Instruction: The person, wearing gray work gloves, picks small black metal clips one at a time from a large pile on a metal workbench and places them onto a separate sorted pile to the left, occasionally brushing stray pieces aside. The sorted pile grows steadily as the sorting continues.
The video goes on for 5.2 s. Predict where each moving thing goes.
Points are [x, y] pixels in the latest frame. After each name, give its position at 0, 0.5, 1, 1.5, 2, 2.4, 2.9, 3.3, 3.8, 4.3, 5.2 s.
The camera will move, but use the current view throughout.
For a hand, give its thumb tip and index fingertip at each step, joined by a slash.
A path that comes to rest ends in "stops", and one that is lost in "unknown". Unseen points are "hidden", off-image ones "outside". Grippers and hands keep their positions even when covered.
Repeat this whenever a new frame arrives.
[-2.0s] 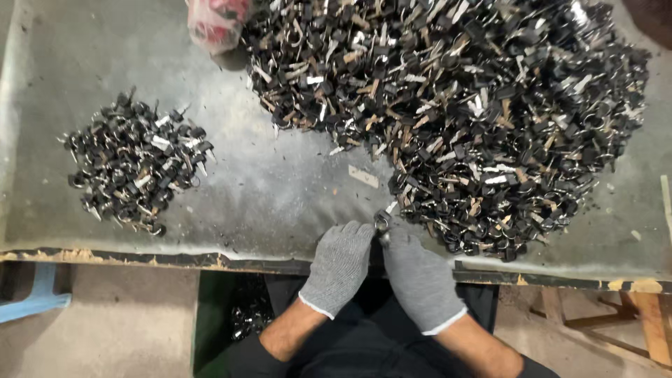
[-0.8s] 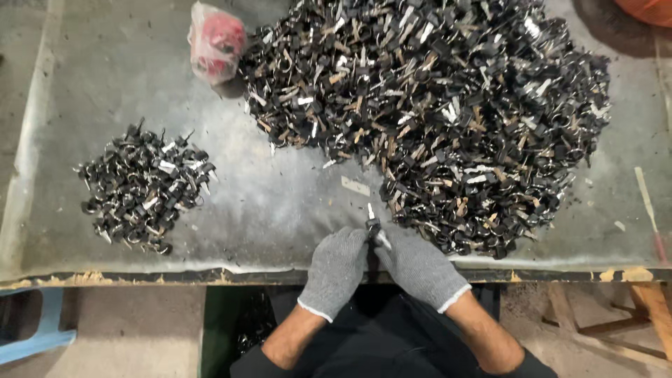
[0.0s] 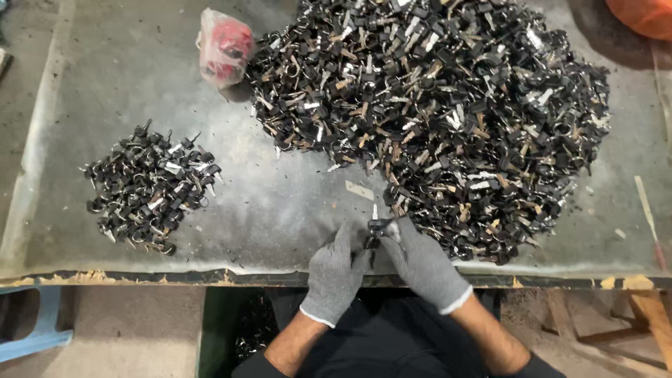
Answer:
small hand trimming tool: [392, 229] [377, 255] [394, 231] [379, 253] [384, 257] [381, 247] [380, 252] [390, 263] [394, 268] [389, 269] [388, 246]
black-headed keys on a ring: [375, 227] [371, 229] [372, 228] [375, 229] [373, 236] [375, 237] [381, 235] [189, 215] stops
black-headed keys on a ring: hidden hidden hidden hidden hidden hidden hidden hidden [389, 250] [392, 248] [374, 233]
left hand: [363, 253]/[357, 225] [359, 255]/[363, 232] [365, 251]/[360, 228] [362, 253]/[367, 236] [361, 258]/[364, 233] [364, 259]/[370, 244] [358, 254]/[361, 238] [394, 229]/[410, 218] [372, 247]/[382, 218] [386, 256]/[384, 235] [365, 246]/[366, 236]
right hand: [380, 247]/[389, 238] [393, 261]/[396, 256] [383, 249]/[393, 238] [393, 263]/[395, 257] [384, 265]/[389, 247] [384, 258]/[389, 251] [386, 263]/[392, 242] [389, 279]/[402, 263] [391, 284]/[402, 268] [386, 283]/[396, 271] [388, 257]/[394, 246]

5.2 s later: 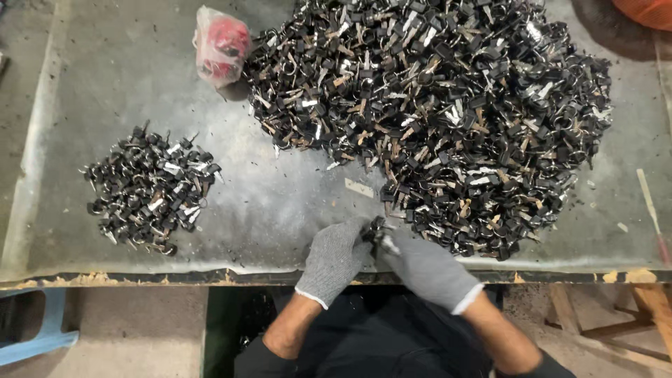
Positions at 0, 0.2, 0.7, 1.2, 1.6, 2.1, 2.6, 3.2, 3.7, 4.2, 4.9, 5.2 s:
small hand trimming tool: [388, 243] [385, 242] [381, 240] [384, 239] [387, 238] [388, 237] [390, 234] [382, 251] [381, 260] [383, 242] [379, 240] [395, 223]
left hand: [366, 243]/[366, 233] [367, 246]/[368, 236] [364, 245]/[368, 236] [365, 248]/[366, 231] [364, 250]/[366, 230] [365, 250]/[367, 227] [366, 248]/[363, 230] [369, 261]/[367, 264] [358, 242]/[361, 227] [364, 245]/[365, 233] [363, 247]/[363, 237] [359, 250]/[362, 232]
right hand: [389, 254]/[395, 243] [389, 254]/[399, 244] [396, 249]/[400, 236] [391, 256]/[398, 243] [385, 253]/[390, 235] [385, 251]/[391, 239] [382, 246]/[383, 227] [390, 262]/[399, 260] [384, 279]/[394, 266] [382, 254]/[386, 219] [393, 250]/[395, 242] [391, 239]/[397, 229]

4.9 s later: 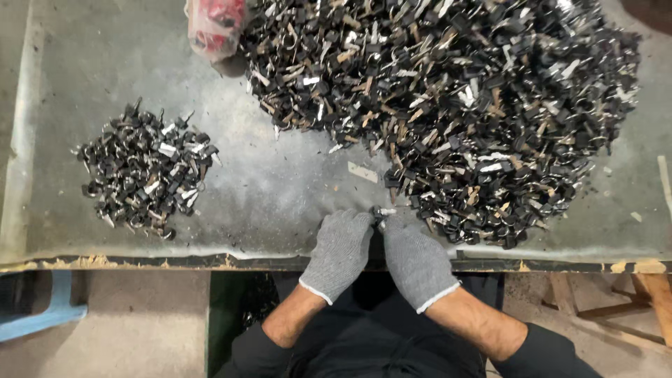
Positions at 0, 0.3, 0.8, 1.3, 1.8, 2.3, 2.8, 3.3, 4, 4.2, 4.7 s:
small hand trimming tool: [382, 226] [399, 209] [388, 232] [389, 223] [386, 227] [387, 235] [387, 243] [387, 231] [423, 234] [424, 236] [422, 245]
left hand: [365, 232]/[366, 223] [361, 236]/[365, 217] [365, 237]/[370, 223] [363, 237]/[372, 222] [366, 236]/[370, 222] [364, 238]/[373, 217] [370, 241]/[364, 239] [364, 236]/[360, 239] [367, 229]/[357, 234] stops
right hand: [396, 236]/[398, 228] [394, 225]/[401, 214] [391, 245]/[398, 231] [393, 235]/[400, 204] [391, 235]/[398, 216] [387, 240]/[392, 229] [400, 247]/[402, 234] [390, 244]/[400, 235] [406, 235]/[418, 217] [405, 235]/[418, 217] [403, 242]/[414, 221]

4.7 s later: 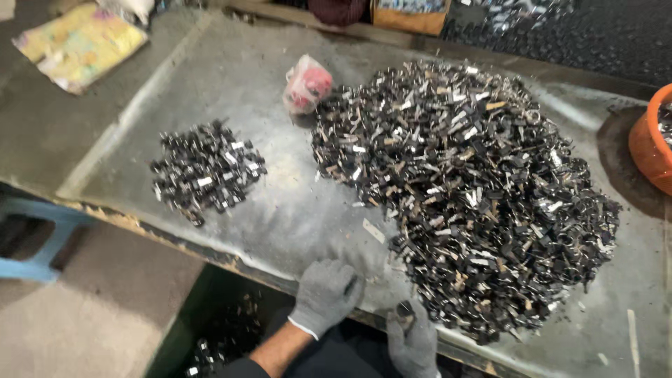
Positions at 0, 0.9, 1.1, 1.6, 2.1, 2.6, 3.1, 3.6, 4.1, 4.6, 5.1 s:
small hand trimming tool: [404, 314] [415, 312] [408, 315] [412, 320] [418, 311] [397, 304] [386, 295] stops
black-headed keys on a ring: hidden hidden hidden [382, 251] [389, 299] [379, 274] [383, 271] [381, 270] [383, 272] [383, 268] [377, 271]
left hand: [359, 279]/[349, 281] [358, 276]/[348, 280] [375, 268]/[367, 264] [392, 260]/[390, 250] [383, 304]/[388, 299] [374, 281]/[373, 260] [367, 284]/[370, 271] stops
right hand: [388, 306]/[403, 290] [395, 303]/[404, 293] [392, 301]/[407, 284] [390, 300]/[414, 286] [388, 314]/[403, 291] [389, 307]/[403, 298] [379, 302]/[390, 284] [376, 302]/[388, 279] [380, 301]/[395, 284] [394, 301]/[396, 282] [382, 295]/[388, 292]

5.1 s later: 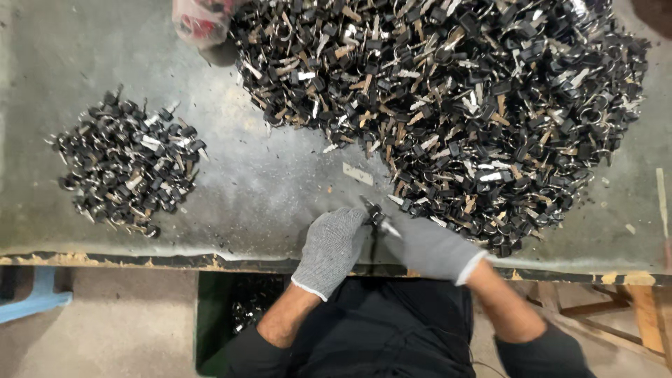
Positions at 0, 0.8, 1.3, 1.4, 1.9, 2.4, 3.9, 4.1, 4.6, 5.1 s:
small hand trimming tool: [390, 228] [385, 225] [376, 232] [371, 231] [381, 236] [386, 223] [379, 222] [381, 221] [386, 217] [380, 227]
left hand: [364, 229]/[363, 219] [365, 231]/[364, 222] [357, 238]/[366, 218] [356, 237]/[364, 217] [363, 240]/[356, 239] [372, 247]/[364, 244] [362, 229]/[364, 214] [362, 233]/[365, 219] [361, 230]/[364, 211] [360, 230]/[355, 224]
right hand: [387, 236]/[393, 228] [383, 235]/[392, 216] [386, 240]/[393, 228] [380, 240]/[389, 229] [392, 243]/[396, 230] [385, 241]/[393, 218] [386, 232]/[394, 224] [389, 232]/[397, 224] [386, 233]/[395, 213] [385, 235]/[394, 202]

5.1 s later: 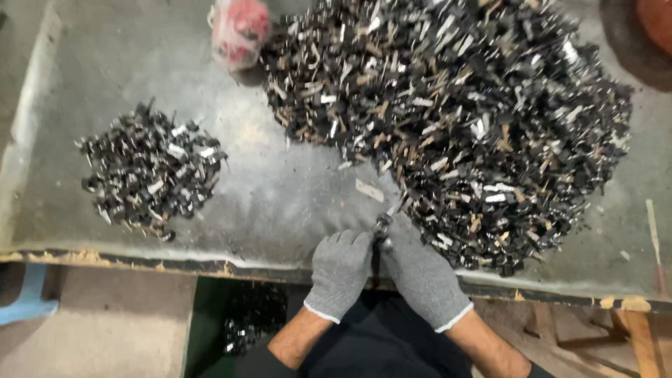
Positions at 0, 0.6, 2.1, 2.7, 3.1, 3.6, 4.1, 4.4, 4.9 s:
black-headed keys on a ring: [383, 224] [381, 236] [230, 168] stops
black-headed keys on a ring: hidden hidden [383, 233] [383, 225] [382, 216] [383, 223] [379, 224] [381, 227] [382, 236]
left hand: [368, 246]/[364, 239] [372, 256]/[370, 251] [374, 244]/[366, 216] [375, 242]/[380, 232] [372, 236]/[374, 228] [371, 246]/[373, 234] [369, 246]/[368, 228] [365, 249]/[375, 229] [368, 250]/[365, 244]
right hand: [392, 251]/[401, 220] [392, 253]/[400, 232] [397, 257]/[404, 242] [399, 252]/[400, 245] [403, 246]/[405, 236] [394, 250]/[404, 239] [392, 247]/[400, 237] [392, 257]/[396, 252] [392, 258]/[398, 237]

